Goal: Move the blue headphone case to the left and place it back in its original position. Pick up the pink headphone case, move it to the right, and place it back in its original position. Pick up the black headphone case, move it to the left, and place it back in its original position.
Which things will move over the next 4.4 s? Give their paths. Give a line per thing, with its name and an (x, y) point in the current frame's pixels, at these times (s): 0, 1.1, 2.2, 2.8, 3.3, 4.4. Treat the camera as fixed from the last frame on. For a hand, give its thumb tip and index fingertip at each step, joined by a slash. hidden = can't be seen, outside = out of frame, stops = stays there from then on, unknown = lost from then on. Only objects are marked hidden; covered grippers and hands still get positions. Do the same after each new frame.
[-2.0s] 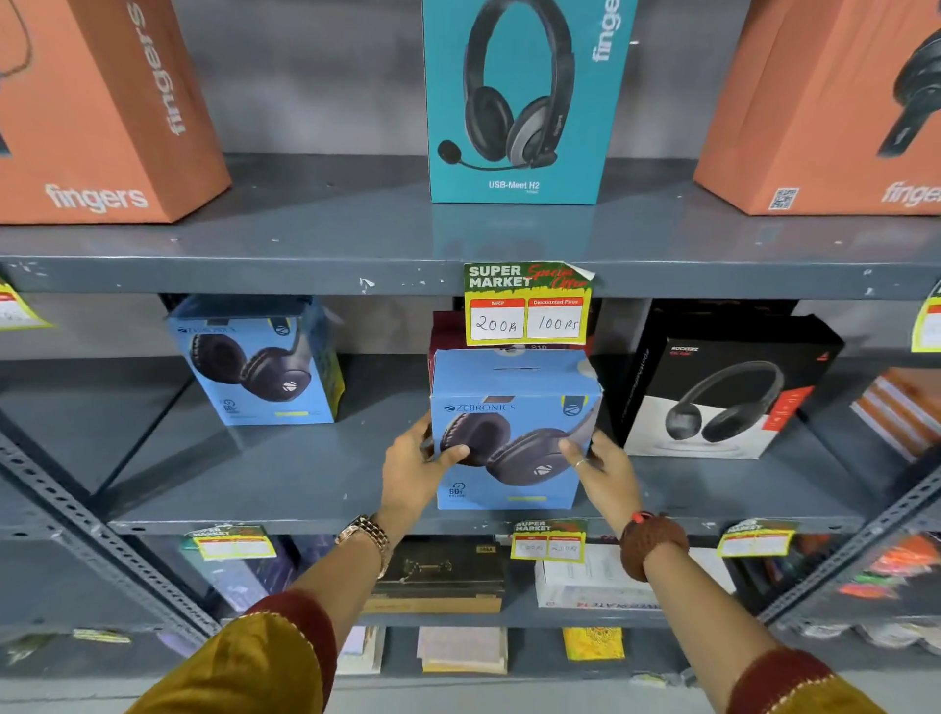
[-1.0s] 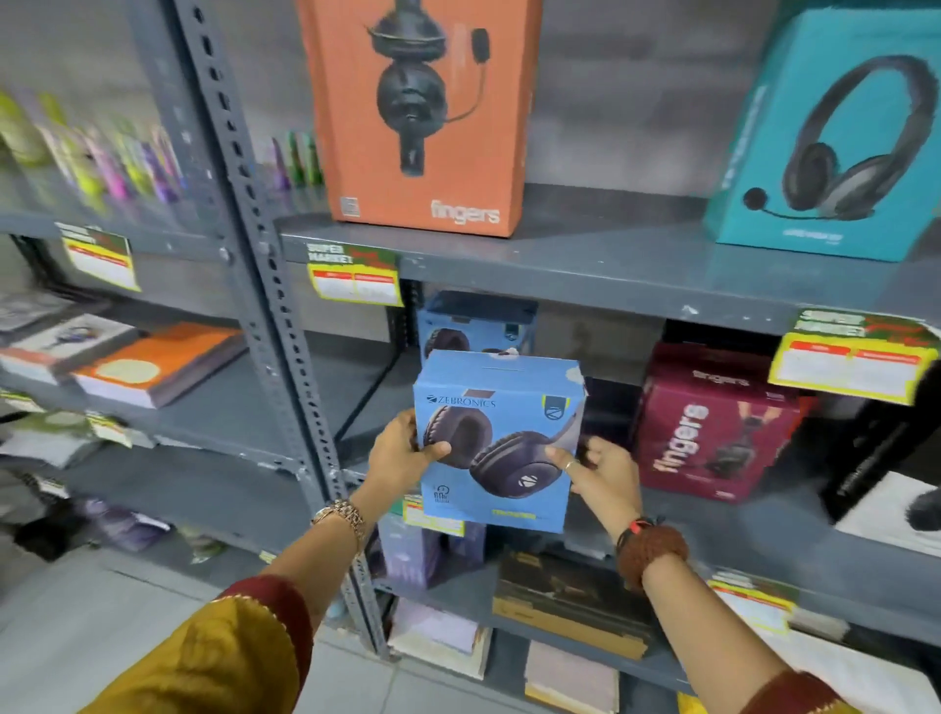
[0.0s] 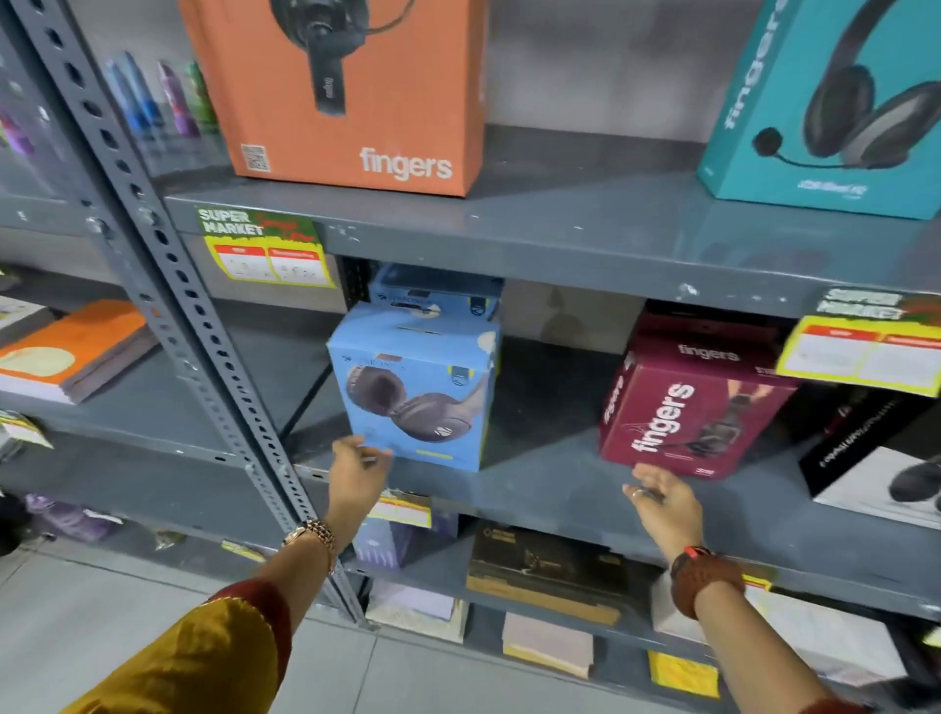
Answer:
pink Fingers headphone box: (694, 405) (703, 462) (574, 412) (563, 413) stops
black and white headphone box: (887, 456) (887, 456) (887, 456) (887, 456) (864, 436) (882, 491)
left hand: (388, 457)/(369, 445) (623, 458)/(646, 412) (533, 467)/(517, 408) (715, 513)/(729, 495) outside/(898, 424) outside
right hand: (626, 488)/(631, 473) (766, 468)/(753, 435) (620, 454)/(638, 401) (908, 565)/(905, 523) outside outside

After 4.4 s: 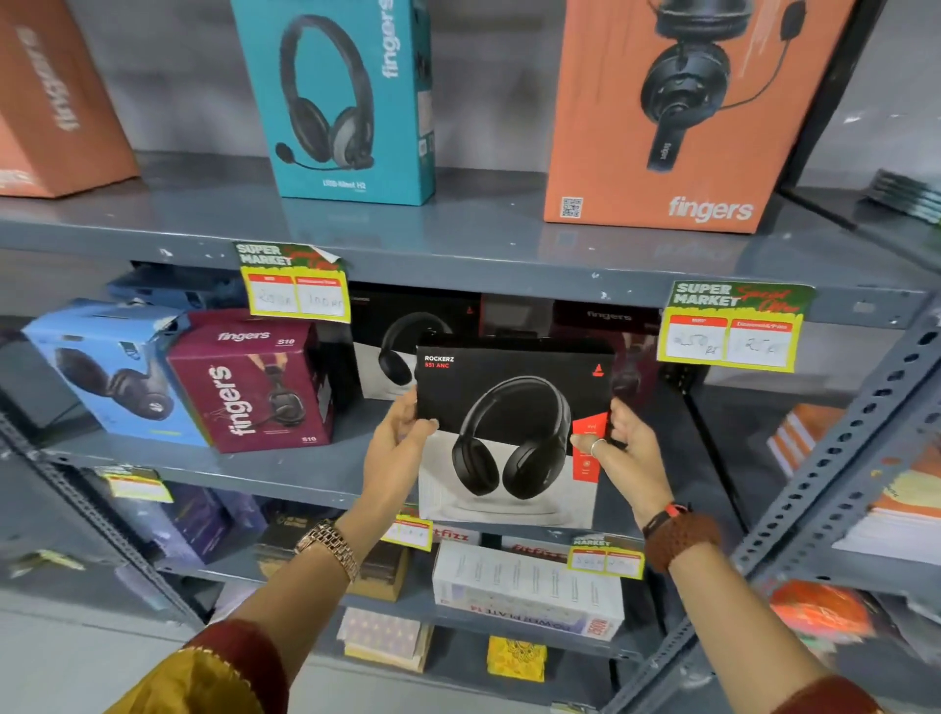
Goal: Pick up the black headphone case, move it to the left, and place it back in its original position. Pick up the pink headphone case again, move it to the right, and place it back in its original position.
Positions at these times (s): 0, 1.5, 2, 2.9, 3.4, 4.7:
pink Fingers headphone box: (254, 384) (283, 386) (273, 400) (538, 447) (585, 426) (669, 445)
black and white headphone box: (512, 434) (401, 396) stops
left hand: (433, 424)/(436, 389) (168, 394)/(172, 383) (114, 369)/(153, 365) (522, 465)/(508, 438) (572, 457)/(556, 412) (300, 379)/(320, 376)
right hand: (573, 437)/(605, 397) (245, 408)/(300, 374) (230, 406)/(291, 368) (617, 494)/(633, 435) (667, 478)/(689, 424) (444, 429)/(473, 402)

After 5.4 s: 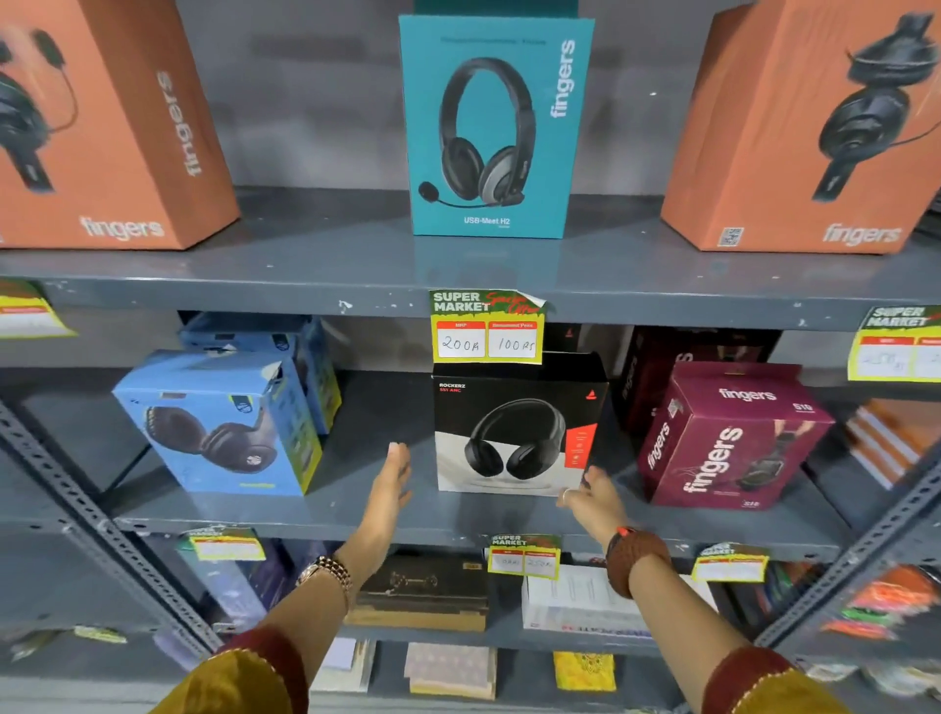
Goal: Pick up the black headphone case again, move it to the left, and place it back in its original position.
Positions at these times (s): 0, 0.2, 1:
blue headphone box: (219, 427) (219, 427) (261, 425)
left hand: (394, 447)/(400, 442) (323, 486)/(329, 481) (90, 415)/(139, 416)
right hand: (560, 502)/(569, 476) (513, 525)/(520, 497) (228, 487)/(273, 417)

